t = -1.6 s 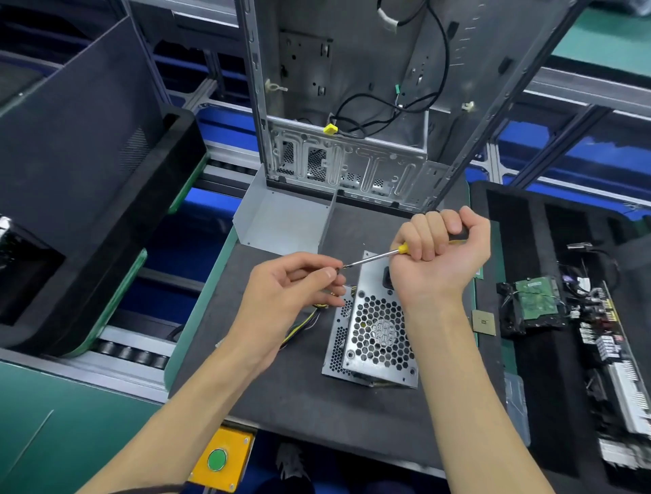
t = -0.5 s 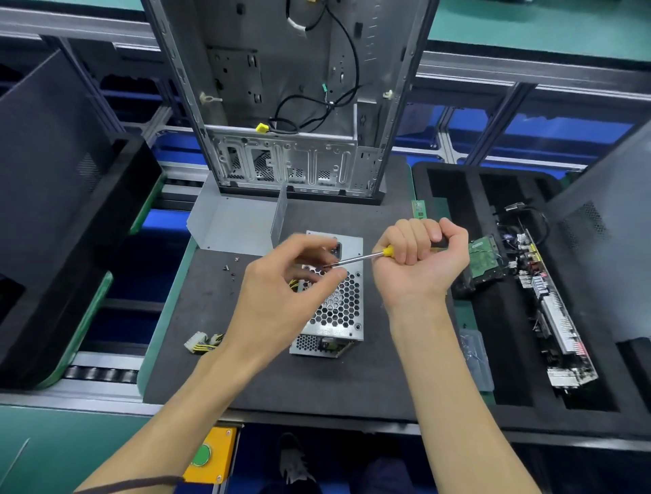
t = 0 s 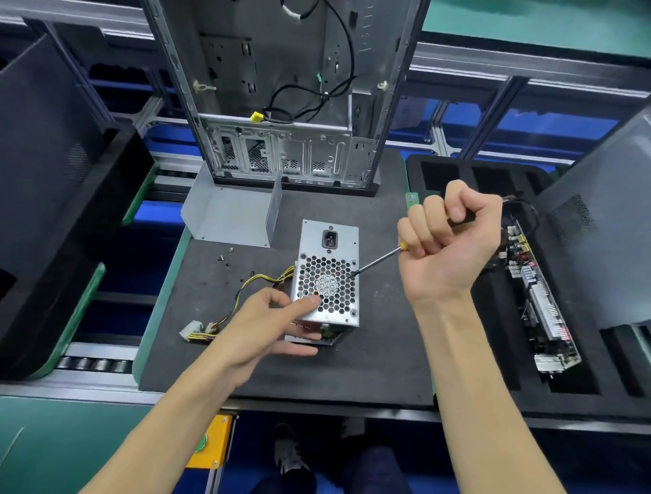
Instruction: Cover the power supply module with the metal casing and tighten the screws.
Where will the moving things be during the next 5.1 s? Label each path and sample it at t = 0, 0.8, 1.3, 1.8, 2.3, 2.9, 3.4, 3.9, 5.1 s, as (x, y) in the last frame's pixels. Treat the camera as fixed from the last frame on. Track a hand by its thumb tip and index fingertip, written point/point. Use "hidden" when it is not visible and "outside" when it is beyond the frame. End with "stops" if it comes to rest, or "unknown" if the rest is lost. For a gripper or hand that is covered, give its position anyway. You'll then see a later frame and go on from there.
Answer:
yellow and black screwdriver: (409, 244) (423, 272) (411, 280) (417, 281) (409, 283) (381, 279) (380, 291) (387, 283) (373, 279)
small dark screw: (353, 274) (359, 305) (351, 311) (356, 309) (351, 312) (356, 315) (356, 314) stops
left hand: (319, 298)/(295, 302) (331, 306)/(329, 317) (332, 305)/(331, 309) (333, 306)/(335, 312) (334, 306)/(334, 310) (335, 307)/(334, 311) (338, 308)/(336, 310) (337, 307)/(334, 311) (335, 307)/(331, 313)
right hand: (449, 197)/(457, 223) (431, 242)/(447, 261) (416, 247)/(434, 263) (417, 246)/(441, 265) (407, 248)/(428, 267) (380, 224)/(365, 229) (365, 248)/(359, 246) (391, 239)/(366, 256) (371, 236)/(357, 232)

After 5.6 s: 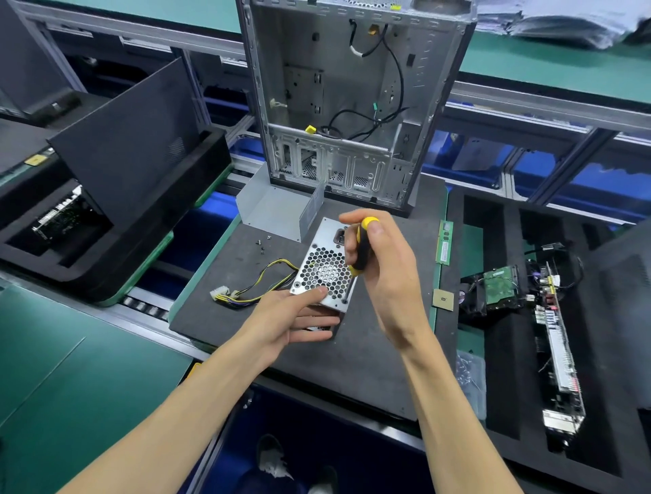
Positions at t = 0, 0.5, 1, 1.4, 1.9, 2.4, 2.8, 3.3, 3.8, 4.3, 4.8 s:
yellow and black screwdriver: (357, 260) (343, 233) (297, 198) (299, 196) (329, 188) (367, 200) (374, 217) (342, 228) (317, 239) (291, 240) (292, 237)
small dark screw: hidden hidden hidden (260, 241) (283, 210) (311, 200) (319, 217) (297, 262) (285, 272) stops
left hand: (332, 291)/(329, 299) (317, 278)/(316, 297) (244, 241)/(244, 241) (261, 240)/(258, 238) (278, 208)/(280, 202) (306, 205)/(310, 196) (316, 220)/(321, 208) (300, 292)/(303, 291) stops
right hand: (369, 222)/(340, 219) (378, 173)/(371, 188) (324, 154)/(327, 175) (325, 159)/(327, 175) (359, 154)/(358, 171) (411, 170)/(403, 189) (420, 200)/(407, 201) (374, 179)/(362, 205) (337, 192)/(324, 217) (289, 207)/(290, 207) (288, 200)/(281, 218)

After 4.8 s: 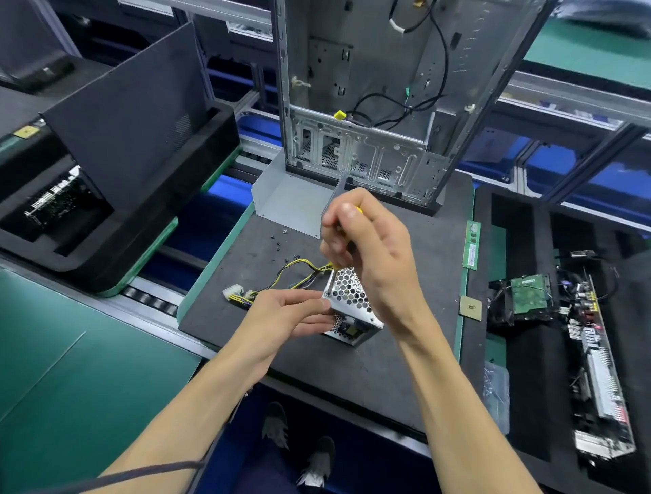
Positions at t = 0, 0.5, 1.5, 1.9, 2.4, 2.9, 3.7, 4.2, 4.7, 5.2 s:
yellow and black screwdriver: (341, 252) (338, 254) (320, 257) (324, 262) (337, 258) (336, 262) (348, 262) (348, 259) (339, 259) (336, 260)
right hand: (337, 207)/(330, 229) (358, 161)/(337, 221) (313, 213)/(297, 214) (309, 222)/(317, 222) (335, 207)/(335, 221) (326, 208)/(336, 214) (340, 221)/(365, 222) (371, 199)/(351, 214) (349, 194)/(340, 216) (326, 204)/(320, 214)

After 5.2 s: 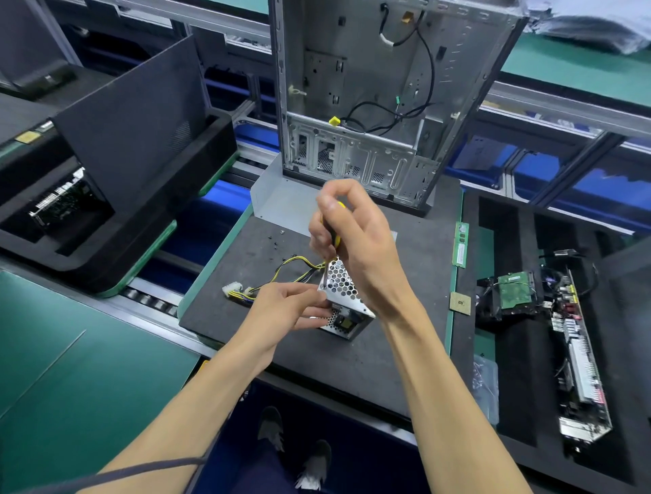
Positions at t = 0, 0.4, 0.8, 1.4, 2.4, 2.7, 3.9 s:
yellow and black screwdriver: (332, 247) (329, 247) (328, 244) (325, 247) (357, 201) (350, 196) (386, 220)
small dark screw: hidden hidden hidden hidden (294, 252) (292, 250) (331, 234)
left hand: (323, 297)/(327, 296) (323, 298)/(333, 299) (321, 296)/(335, 302) (319, 297)/(330, 304) (286, 251)/(288, 247) (293, 255)/(293, 250) (327, 240)/(331, 229)
right hand: (322, 197)/(318, 206) (327, 201)/(321, 204) (335, 197)/(304, 189) (311, 207)/(332, 203) (393, 166)/(382, 174) (384, 162)/(373, 169) (437, 194)/(422, 200)

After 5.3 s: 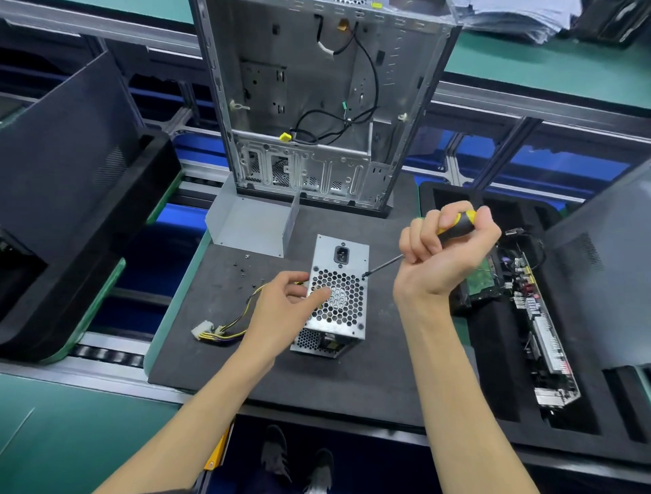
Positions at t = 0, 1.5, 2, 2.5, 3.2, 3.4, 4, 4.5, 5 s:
yellow and black screwdriver: (419, 247) (382, 241) (376, 242) (382, 240) (383, 244) (380, 245) (385, 249) (386, 254) (385, 248)
right hand: (468, 210)/(442, 230) (378, 205)/(384, 202) (356, 211)/(383, 204) (387, 207)/(363, 194) (379, 236)/(385, 229) (375, 242)/(394, 231) (392, 234)/(388, 241) (382, 247)/(400, 246) (378, 242)/(400, 240)

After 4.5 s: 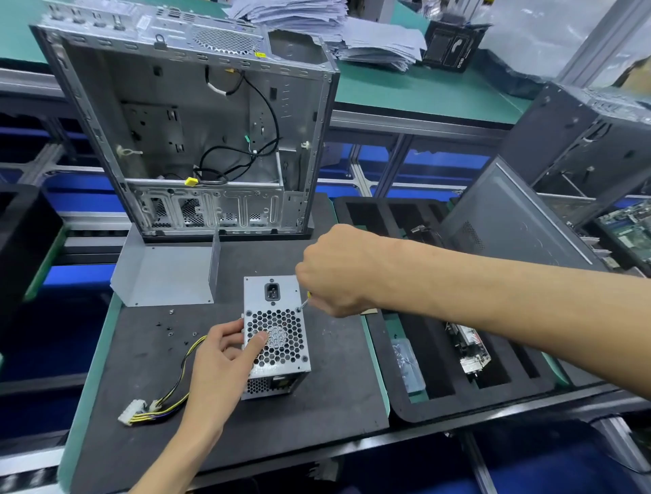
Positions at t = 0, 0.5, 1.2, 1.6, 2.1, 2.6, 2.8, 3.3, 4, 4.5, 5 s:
yellow and black screwdriver: (317, 288) (315, 282) (316, 283) (313, 280) (317, 280) (319, 280) (312, 273) (312, 275) (313, 284) stops
right hand: (312, 281)/(328, 279) (308, 276)/(327, 271) (314, 278)/(324, 275) (311, 271)/(321, 266) (321, 272)/(331, 270) (320, 281)/(338, 273) (318, 264)/(331, 257) (322, 267)/(334, 261) (312, 284)/(326, 280) (308, 289)/(322, 276) (313, 288)/(329, 284)

